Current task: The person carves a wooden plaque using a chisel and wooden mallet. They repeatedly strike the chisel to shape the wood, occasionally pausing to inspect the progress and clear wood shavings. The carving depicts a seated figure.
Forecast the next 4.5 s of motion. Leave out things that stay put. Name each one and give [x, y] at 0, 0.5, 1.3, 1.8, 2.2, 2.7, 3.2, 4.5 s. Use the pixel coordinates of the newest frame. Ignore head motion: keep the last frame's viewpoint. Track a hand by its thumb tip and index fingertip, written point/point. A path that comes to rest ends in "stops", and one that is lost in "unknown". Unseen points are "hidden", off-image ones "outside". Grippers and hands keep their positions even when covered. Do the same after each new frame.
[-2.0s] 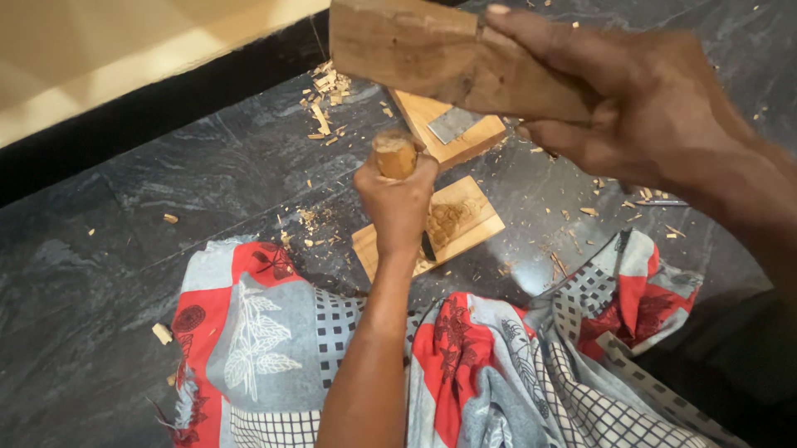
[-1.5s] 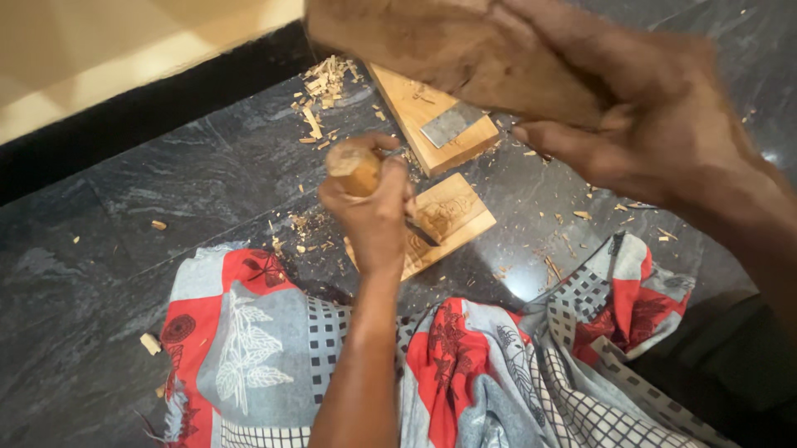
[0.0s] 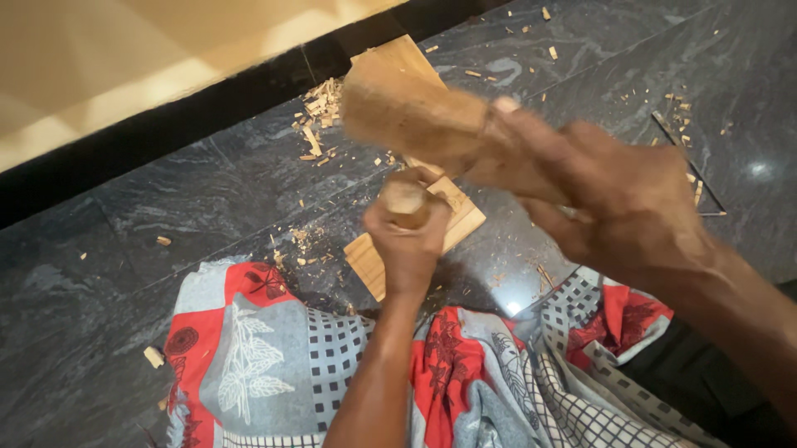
wooden block mallet: [463, 139] [520, 96] [615, 225] [611, 216] [687, 120] [560, 155] [510, 180] [662, 188]
wooden-handled chisel: [406, 212] [400, 205] [406, 186] [421, 200] [426, 200] [377, 212] [452, 212] [490, 220]
left hand: [434, 188]/[424, 186] [433, 185]/[425, 179] [425, 139]/[407, 119] [448, 174]/[442, 164] [453, 184]/[452, 178] [393, 183]/[388, 171] [481, 205]/[474, 182] [539, 186]/[526, 174]
right hand: [526, 197]/[506, 113] [562, 190]/[599, 66] [607, 283]/[641, 223] [605, 280]/[643, 210] [640, 253]/[759, 111] [574, 247]/[626, 149] [566, 251]/[571, 174] [635, 241]/[658, 197]

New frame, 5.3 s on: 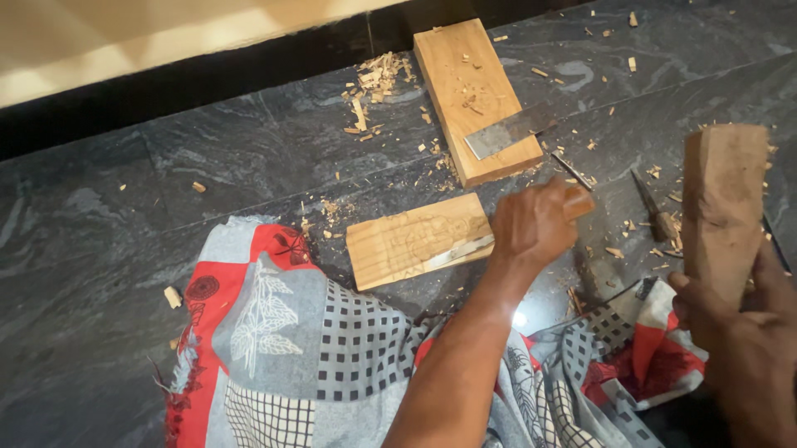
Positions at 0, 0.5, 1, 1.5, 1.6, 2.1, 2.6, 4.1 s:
wooden block mallet: [722, 221] [623, 246] [612, 249] [616, 246] [621, 234] [586, 256] [598, 253] [583, 274]
wooden-handled chisel: [508, 234] [496, 236] [485, 238] [476, 242] [477, 242] [468, 243] [471, 224] [423, 191]
left hand: [573, 206]/[569, 194] [549, 221]/[551, 197] [537, 227]/[534, 207] [528, 229]/[528, 208] [530, 231]/[529, 207] [522, 233]/[521, 212] [527, 224]/[561, 228] [487, 171]/[482, 130]
right hand: [679, 282]/[713, 242] [614, 297]/[650, 240] [602, 296]/[629, 254] [598, 294]/[620, 260] [592, 295]/[610, 256] [584, 303]/[606, 256] [582, 296]/[604, 254] [566, 295]/[569, 285]

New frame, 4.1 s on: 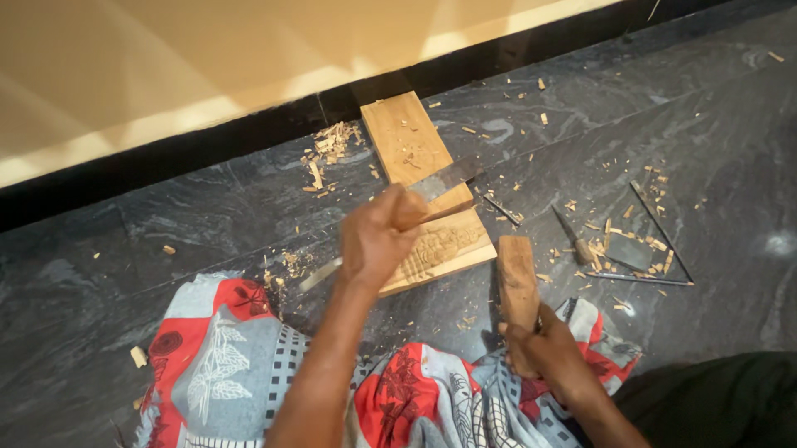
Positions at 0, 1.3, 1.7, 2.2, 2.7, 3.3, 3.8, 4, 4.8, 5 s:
wooden block mallet: [519, 302] [605, 252] [621, 256] [595, 272] [580, 283] [575, 274] [689, 194] [702, 246] [552, 201] [625, 182]
wooden-handled chisel: [364, 243] [498, 253] [496, 258] [483, 262] [476, 267] [358, 231] [367, 227] [369, 227] [351, 239] [357, 231]
left hand: [417, 221]/[407, 188] [548, 240]/[560, 235] [551, 244]/[549, 235] [535, 255]/[531, 237] [531, 265]/[534, 243] [360, 188]/[360, 183] [389, 191]/[386, 195] [392, 194]/[387, 198] [335, 200]/[334, 196] [363, 192]/[359, 187]
right hand: [506, 323]/[511, 314] [593, 305]/[618, 273] [585, 310]/[600, 290] [581, 316]/[596, 291] [561, 328]/[574, 302] [556, 326]/[577, 286] [600, 322]/[622, 280] [594, 306]/[635, 251] [527, 281]/[586, 194] [576, 285]/[620, 230]

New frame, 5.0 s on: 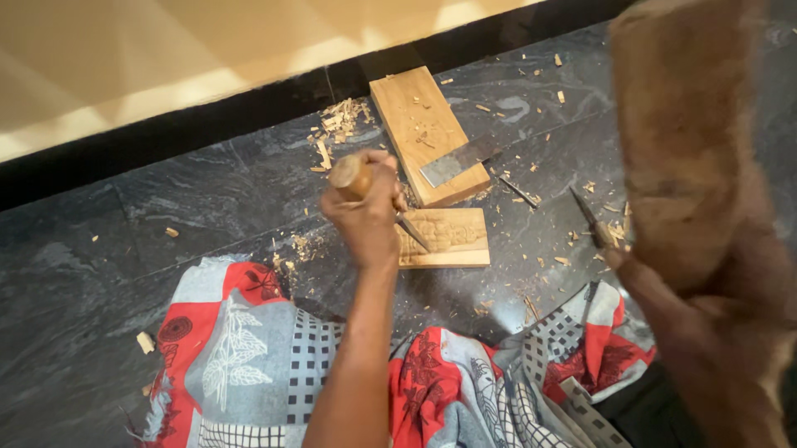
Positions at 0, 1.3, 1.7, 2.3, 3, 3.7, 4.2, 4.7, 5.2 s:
wooden block mallet: [685, 156] [628, 172] [728, 171] [722, 172] [557, 211] [555, 291] stops
wooden-handled chisel: [382, 205] [406, 202] [413, 203] [418, 194] [455, 202] [612, 304] [541, 307] [506, 311] [500, 311]
carved wooden plaque: [425, 238] [425, 238] [425, 238] [425, 238] [425, 238] [425, 238] [438, 235] [457, 228] [458, 229]
left hand: [389, 164]/[386, 158] [428, 170]/[422, 162] [434, 170]/[430, 168] [447, 182]/[443, 176] [488, 192]/[479, 180] [686, 400]/[752, 366] [411, 271]/[402, 179] [445, 272]/[414, 207] [443, 270]/[412, 204]
right hand: [623, 265]/[677, 207] [596, 258]/[689, 160] [647, 262]/[679, 225] [632, 251]/[612, 250] [547, 276]/[593, 206] [621, 321]/[627, 280] [525, 337]/[538, 288] [510, 335]/[510, 288] [511, 343]/[502, 298]

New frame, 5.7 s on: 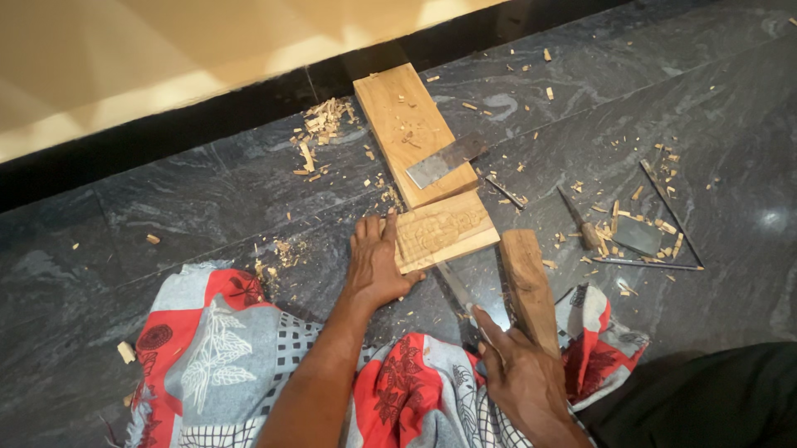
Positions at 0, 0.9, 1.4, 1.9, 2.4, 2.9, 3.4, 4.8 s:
right hand: [487, 350]/[477, 305] [484, 348]/[475, 304] [478, 352]/[472, 305] [476, 351]/[473, 307] [473, 350]/[472, 303] [467, 347]/[467, 305] [479, 355]/[472, 300] [471, 348]/[471, 301]

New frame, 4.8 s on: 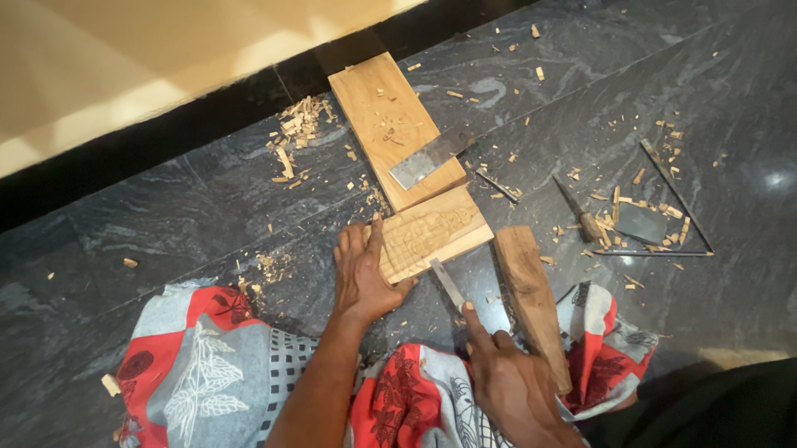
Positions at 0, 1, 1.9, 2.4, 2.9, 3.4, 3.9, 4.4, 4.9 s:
wooden-handled chisel: [470, 315] [472, 305] [479, 303] [482, 302] [482, 296] [490, 299] [492, 290] [483, 301] [486, 299]
right hand: [472, 353]/[469, 304] [477, 347]/[473, 294] [486, 348]/[478, 292] [488, 342]/[481, 292] [485, 338]/[482, 288] [497, 334]/[490, 289] [495, 327]/[491, 283] [490, 342]/[481, 291] [486, 349]/[483, 289]

